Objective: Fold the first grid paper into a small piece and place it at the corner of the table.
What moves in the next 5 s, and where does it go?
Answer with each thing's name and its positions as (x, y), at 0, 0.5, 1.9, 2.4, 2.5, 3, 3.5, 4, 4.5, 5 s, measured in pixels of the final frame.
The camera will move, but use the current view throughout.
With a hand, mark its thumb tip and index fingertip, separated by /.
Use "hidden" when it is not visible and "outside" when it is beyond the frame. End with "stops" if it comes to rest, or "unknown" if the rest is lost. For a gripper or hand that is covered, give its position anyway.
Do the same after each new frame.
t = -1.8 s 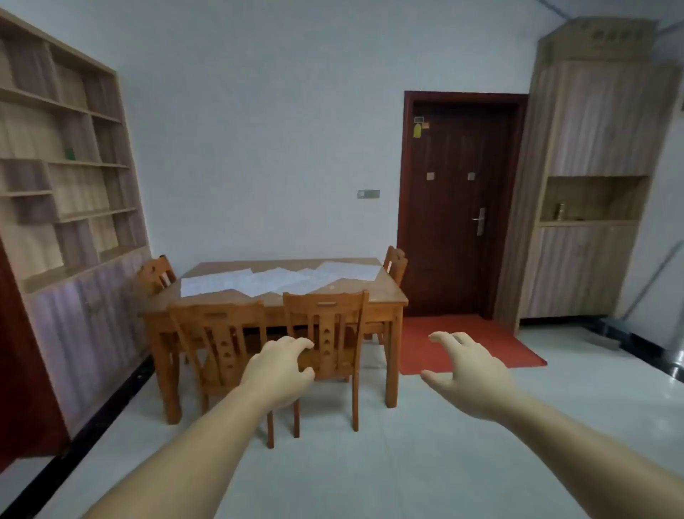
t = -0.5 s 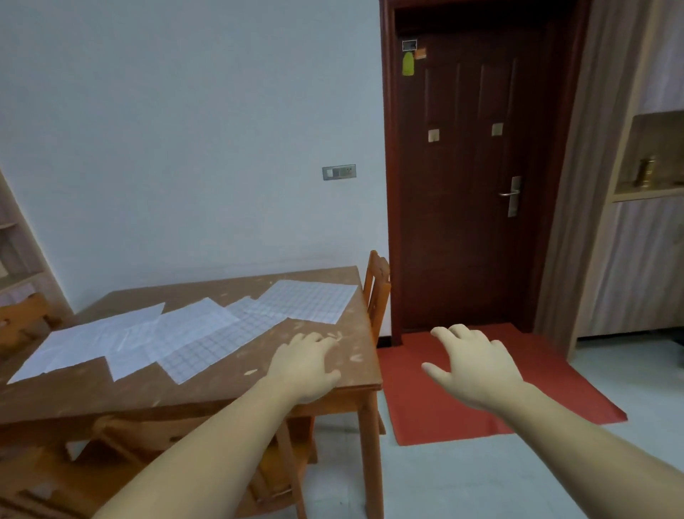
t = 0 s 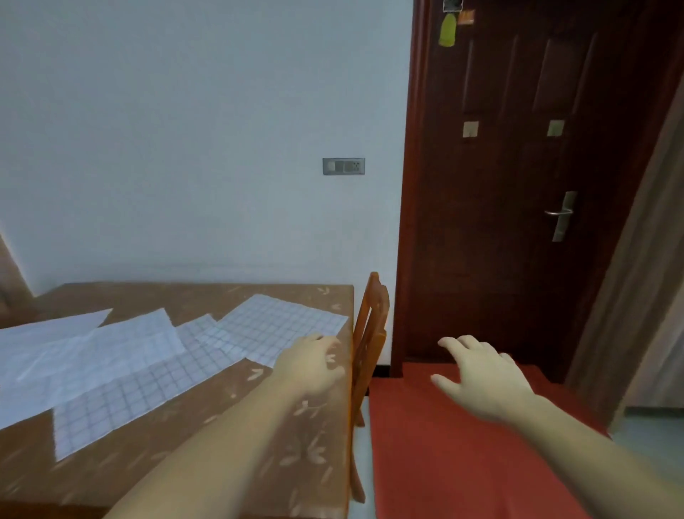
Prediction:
white grid paper: (276, 329) (276, 329) (276, 329) (283, 319) (288, 316) (307, 312) (310, 309) (299, 325) (291, 326) (286, 321)
left hand: (341, 364)/(340, 338) (344, 299)/(333, 287) (324, 339)/(301, 343) (327, 336)/(312, 336) (320, 334)/(315, 336) (332, 328)/(335, 332) (299, 313)/(297, 310) (309, 324)/(291, 325) (296, 323)/(278, 326) (287, 321)/(268, 324)
right hand: (429, 369)/(436, 335) (401, 286)/(396, 271) (337, 326)/(319, 324) (330, 312)/(331, 311) (331, 304)/(335, 301) (345, 292)/(350, 291) (322, 278)/(319, 283) (307, 309)/(294, 306) (304, 318)/(293, 319) (296, 310)/(281, 311)

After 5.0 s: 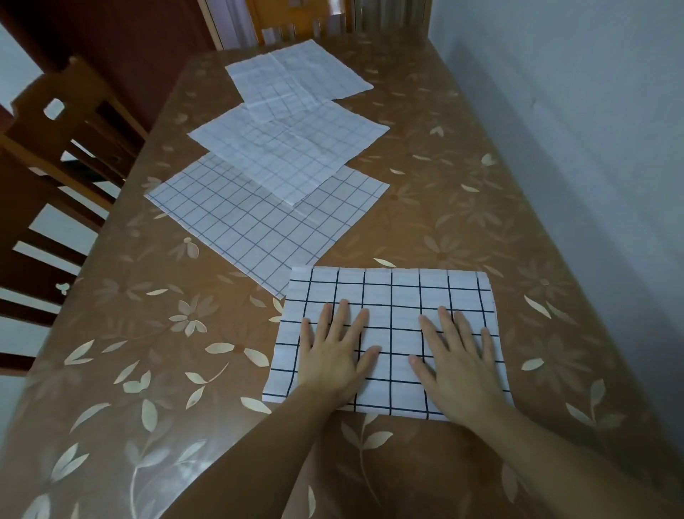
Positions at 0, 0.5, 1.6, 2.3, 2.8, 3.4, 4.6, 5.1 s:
white grid paper: (389, 338) (387, 336) (387, 336) (387, 336) (386, 339) (353, 377) (305, 426) (305, 399)
left hand: (376, 342)/(363, 303) (376, 332)/(361, 296) (374, 363)/(362, 319) (409, 417)/(406, 395) (421, 424)/(414, 393) (334, 475)/(349, 467) (236, 482)/(227, 471) (227, 433)/(228, 438)
right hand: (416, 353)/(423, 312) (416, 342)/(426, 304) (435, 368)/(439, 335) (440, 412)/(447, 352) (505, 425)/(510, 421) (416, 512)/(400, 466) (367, 407)/(362, 410) (362, 404)/(362, 410)

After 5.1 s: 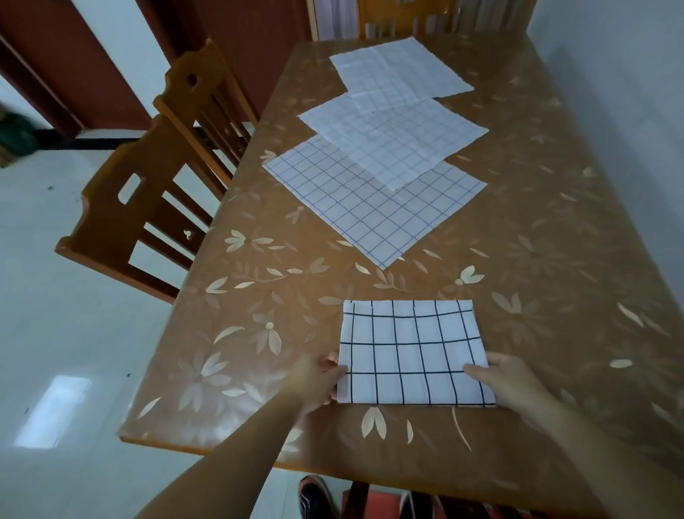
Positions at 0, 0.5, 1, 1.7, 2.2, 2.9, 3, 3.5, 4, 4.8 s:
left hand: (342, 366)/(343, 371) (343, 372)/(342, 359) (350, 373)/(340, 337) (406, 373)/(407, 338) (406, 374)/(406, 336) (389, 336)/(382, 303) (370, 332)/(360, 300) (426, 398)/(427, 370) (432, 415)/(435, 393) (361, 378)/(365, 374)
right hand: (461, 364)/(461, 369) (464, 354)/(458, 354) (466, 354)/(464, 366) (462, 342)/(476, 323) (460, 365)/(463, 338) (462, 369)/(465, 345) (462, 371)/(465, 345) (467, 390)/(467, 357) (477, 402)/(490, 403) (437, 405)/(443, 405)

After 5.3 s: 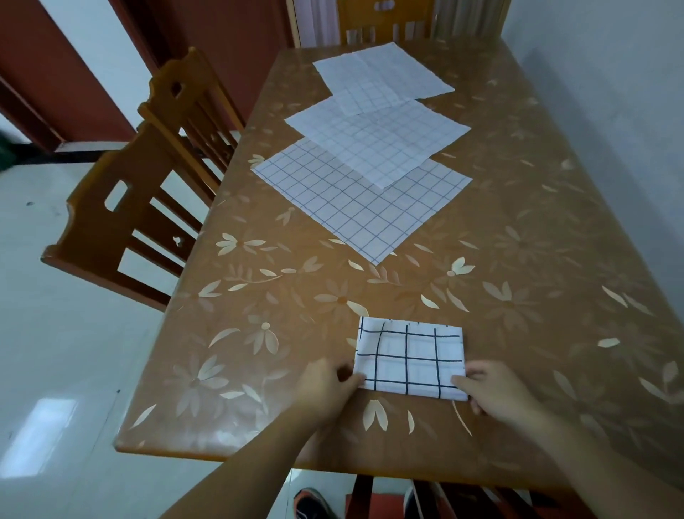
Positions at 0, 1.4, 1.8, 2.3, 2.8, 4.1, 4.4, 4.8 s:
white grid paper: (410, 358) (409, 353) (409, 353) (409, 353) (409, 353) (427, 350) stops
left hand: (362, 372)/(358, 382) (384, 364)/(385, 329) (427, 354)/(426, 322) (398, 349)/(390, 310) (351, 346)/(364, 329) (406, 385)/(405, 384) (422, 395)/(423, 377) (409, 363)/(404, 361)
right hand: (455, 378)/(452, 388) (432, 383)/(443, 393) (446, 381)/(457, 392) (432, 399)/(444, 397) (405, 381)/(394, 374) (448, 398)/(436, 373) (465, 387)/(449, 371) (464, 367)/(461, 369)

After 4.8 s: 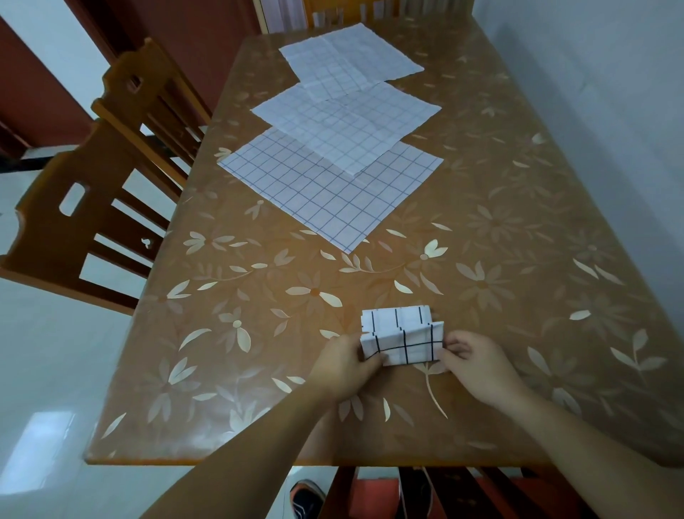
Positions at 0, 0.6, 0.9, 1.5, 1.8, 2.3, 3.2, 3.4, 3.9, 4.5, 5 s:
white grid paper: (401, 337) (402, 335) (403, 334) (401, 335) (401, 335) (399, 333) (294, 367) (179, 404) (27, 434) (163, 322) (168, 324)
left hand: (382, 350)/(378, 349) (373, 338)/(368, 309) (392, 346)/(396, 316) (382, 350)/(378, 308) (380, 352)/(377, 308) (381, 352)/(369, 311) (250, 353)/(254, 351) (121, 428)/(134, 429) outside (125, 341)/(140, 329) (56, 284)/(76, 277)
right hand: (438, 350)/(434, 353) (431, 335)/(440, 353) (432, 329)/(444, 339) (430, 341)/(432, 309) (434, 346)/(447, 332) (424, 338)/(433, 318) (323, 372)/(309, 367) (217, 392)/(209, 387) (72, 447)/(54, 458) (180, 327)/(185, 328) (114, 299)/(126, 305)

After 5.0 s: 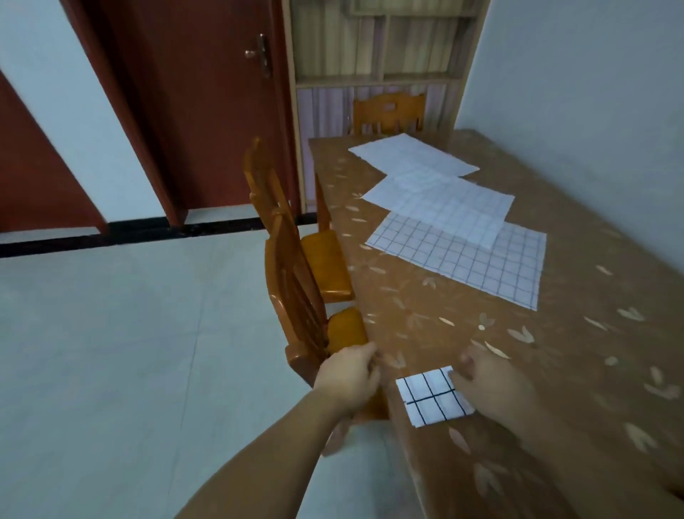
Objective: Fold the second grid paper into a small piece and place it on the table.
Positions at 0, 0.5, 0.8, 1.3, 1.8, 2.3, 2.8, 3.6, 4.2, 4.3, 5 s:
white grid paper: (463, 254) (463, 254) (463, 254) (463, 254) (463, 254) (463, 254) (463, 254) (466, 257) (451, 268) (450, 273) (424, 280)
left hand: (380, 362)/(383, 354) (299, 276)/(309, 246) (314, 243)/(324, 226) (351, 206)/(365, 197) (356, 189)/(372, 186) (379, 218)/(395, 216) (380, 222)/(395, 219) (384, 227)/(395, 229) (392, 243)/(397, 250) (389, 252)/(392, 259) (352, 237)/(350, 234)
right hand: (450, 368)/(463, 372) (386, 296)/(408, 272) (374, 261)/(398, 247) (391, 229)/(413, 225) (377, 220)/(404, 223) (385, 221)/(409, 227) (387, 232)/(400, 243) (390, 240)/(394, 241) (396, 258)/(409, 268) (378, 263)/(410, 267) (384, 299)/(376, 296)

